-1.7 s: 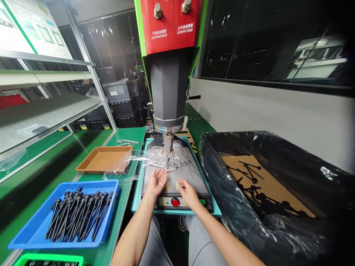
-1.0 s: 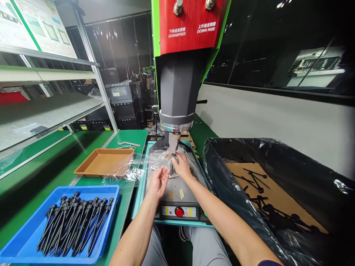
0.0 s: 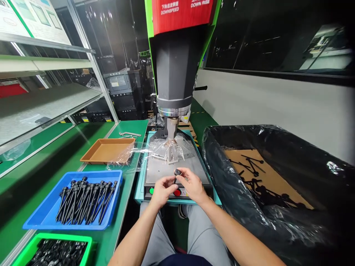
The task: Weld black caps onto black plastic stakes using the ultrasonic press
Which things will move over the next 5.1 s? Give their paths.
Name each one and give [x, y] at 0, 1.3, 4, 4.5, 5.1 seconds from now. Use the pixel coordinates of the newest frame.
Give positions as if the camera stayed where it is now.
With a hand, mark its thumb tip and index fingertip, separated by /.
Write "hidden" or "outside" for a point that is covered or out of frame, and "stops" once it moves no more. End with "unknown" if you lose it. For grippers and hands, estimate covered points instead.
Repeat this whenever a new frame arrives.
black plastic stake with cap: [176, 177] [172, 194] hidden hidden hidden
left hand: [176, 183]/[174, 177] [177, 207]/[173, 207] [63, 260]/[68, 258] [138, 213]/[140, 205] [173, 199]/[174, 194]
right hand: [177, 175]/[176, 170] [168, 194]/[169, 184] unknown

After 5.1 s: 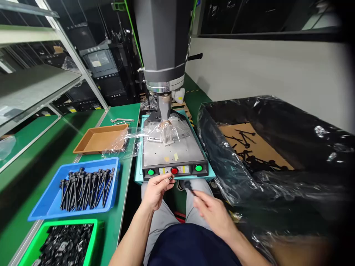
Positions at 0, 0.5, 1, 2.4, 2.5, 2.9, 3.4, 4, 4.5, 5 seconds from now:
black plastic stake: [192, 191] [176, 193] [179, 193] [175, 158] [173, 156] [172, 138] [167, 131] stops
small black cap: [171, 178] [169, 182] [173, 181] [171, 146] [170, 142] [172, 129] [167, 123] stops
left hand: [170, 179]/[171, 174] [166, 183]/[168, 178] [172, 184]/[174, 179] [162, 143]/[162, 142] [162, 142]/[162, 141] [162, 140]/[163, 139] [162, 137]/[164, 137] [162, 138]/[164, 137] [163, 138]/[165, 139] [164, 140]/[165, 140]
right hand: [199, 197]/[195, 192] [176, 194]/[174, 202] [181, 193]/[178, 199] [170, 144]/[170, 144] [169, 140]/[169, 139] [170, 131]/[170, 127] [165, 125]/[166, 121] [166, 124]/[166, 122] [174, 122]/[173, 120] [174, 132]/[173, 130]

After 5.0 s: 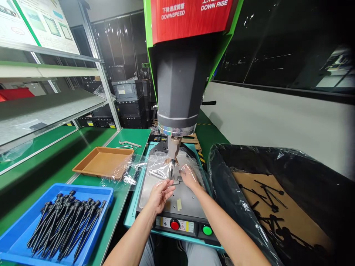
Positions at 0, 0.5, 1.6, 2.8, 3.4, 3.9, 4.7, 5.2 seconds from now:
black plastic stake: [172, 168] [172, 168] [172, 168] [172, 168] [172, 168] [172, 168] [173, 167] [176, 192]
small black cap: [172, 161] [172, 161] [172, 161] hidden hidden hidden [173, 162] [177, 182]
left hand: [167, 180]/[169, 180] [168, 180]/[170, 180] [167, 184]/[168, 184] [145, 219]/[139, 208] [156, 198]/[155, 195] [158, 177]/[161, 178] [163, 173]/[164, 172] [160, 175]/[161, 175]
right hand: [180, 170]/[179, 167] [180, 176]/[178, 176] [179, 171]/[180, 156] [208, 228]/[216, 214] [211, 224]/[215, 216] [174, 192]/[174, 185] [172, 162]/[172, 159] [177, 184]/[177, 179]

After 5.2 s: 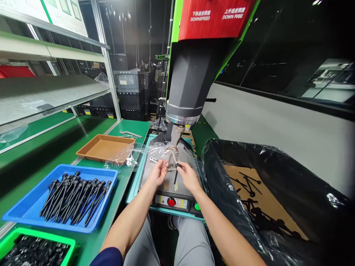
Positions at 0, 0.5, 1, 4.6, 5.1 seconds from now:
black plastic stake: [176, 174] [175, 192] [174, 209] hidden hidden
small black cap: [177, 166] [176, 183] [173, 191] hidden hidden
small black cap: hidden hidden hidden [160, 207] [165, 220]
left hand: [162, 160]/[163, 160] [177, 197]/[175, 194] [176, 208]/[178, 210] [162, 213]/[162, 204] [166, 226]/[166, 214]
right hand: [178, 167]/[177, 163] [176, 187]/[176, 181] [172, 199]/[172, 186] unknown

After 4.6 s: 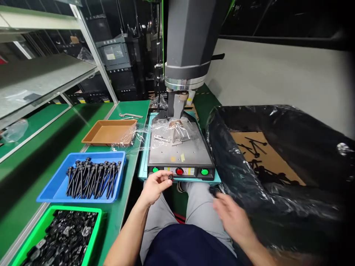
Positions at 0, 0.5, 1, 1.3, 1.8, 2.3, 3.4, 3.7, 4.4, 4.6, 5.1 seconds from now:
black plastic stake: hidden [184, 191] [185, 189] [192, 199] [188, 164] [178, 143] [175, 131] stops
small black cap: [170, 177] [176, 186] [181, 183] [184, 181] [187, 149] [182, 132] [177, 123] stops
left hand: [173, 181]/[172, 174] [178, 190]/[177, 182] [181, 187]/[181, 178] [184, 183]/[185, 177] [172, 142]/[173, 144] [168, 138]/[167, 137] [167, 134]/[166, 133] [168, 135]/[167, 136] [183, 129]/[179, 124] [180, 129]/[177, 124] [178, 129]/[176, 125]

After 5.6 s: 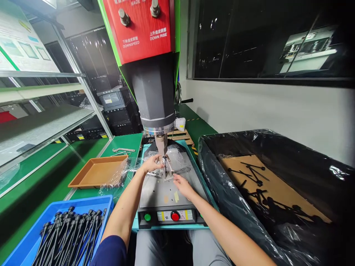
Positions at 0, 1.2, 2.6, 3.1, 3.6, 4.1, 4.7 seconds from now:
clear plastic film: [154, 166] [151, 168] [151, 168] [150, 166] [146, 164] [148, 170] [148, 170]
black plastic stake: [165, 166] [165, 166] [165, 166] [167, 166] [166, 164] [171, 191] [166, 216]
small black cap: [165, 159] [165, 159] hidden [168, 161] [165, 158] [168, 192] [164, 201]
left hand: [163, 166]/[164, 159] [146, 216]/[143, 222] [155, 174]/[161, 176] [156, 168]/[159, 169] [154, 164]/[157, 163] [156, 180]/[158, 181] [167, 225]/[166, 224]
right hand: [173, 181]/[172, 175] [204, 214]/[213, 208] [184, 197]/[183, 191] [168, 166]/[169, 158] [164, 159]/[163, 157] [166, 197]/[166, 190] [159, 209]/[161, 195]

